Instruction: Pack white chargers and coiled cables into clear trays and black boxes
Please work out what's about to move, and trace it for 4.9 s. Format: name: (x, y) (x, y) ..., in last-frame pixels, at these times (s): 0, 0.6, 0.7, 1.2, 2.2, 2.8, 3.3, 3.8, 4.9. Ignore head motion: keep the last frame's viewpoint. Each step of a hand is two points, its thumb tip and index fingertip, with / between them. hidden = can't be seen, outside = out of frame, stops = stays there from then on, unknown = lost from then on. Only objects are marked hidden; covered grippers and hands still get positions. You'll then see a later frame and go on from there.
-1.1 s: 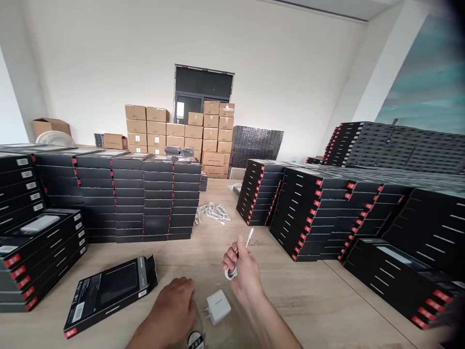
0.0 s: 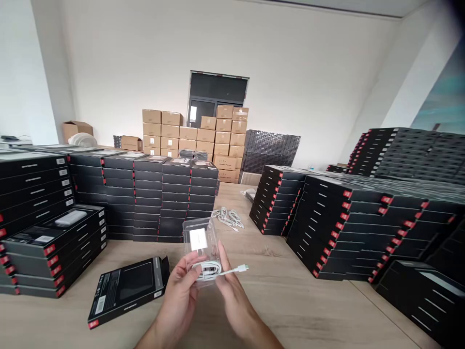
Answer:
clear plastic tray: (202, 252) (204, 263) (200, 269) (196, 263) (203, 277) (205, 279) (203, 277) (201, 278) (196, 271)
white charger: (198, 238) (201, 246) (196, 254) (192, 248) (200, 259) (202, 261) (202, 259) (200, 261) (194, 254)
coiled white cable: (209, 270) (211, 283) (208, 293) (205, 282) (206, 297) (209, 299) (206, 299) (203, 299) (200, 291)
left hand: (201, 264)/(199, 253) (212, 274)/(209, 262) (210, 276)/(208, 257) (203, 265)/(200, 244) (210, 280)/(207, 250) (209, 285)/(207, 250) (211, 283)/(209, 255) (206, 285)/(205, 258) (197, 279)/(196, 251)
right hand: (218, 264)/(217, 241) (216, 268)/(212, 250) (214, 271)/(208, 254) (223, 260)/(218, 248) (216, 262)/(209, 267) (216, 261)/(206, 257) (218, 265)/(210, 259) (216, 270)/(208, 268) (211, 268)/(202, 248)

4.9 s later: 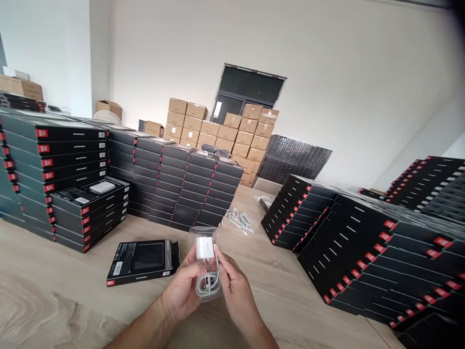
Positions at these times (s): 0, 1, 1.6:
clear plastic tray: (206, 264) (208, 262) (212, 278)
white charger: (205, 247) (207, 247) (213, 258)
coiled white cable: (208, 283) (211, 281) (209, 298)
left hand: (208, 272)/(210, 245) (211, 272)/(215, 254) (206, 283)/(221, 277)
right hand: (221, 264)/(215, 243) (223, 267)/(218, 240) (247, 256)/(241, 240)

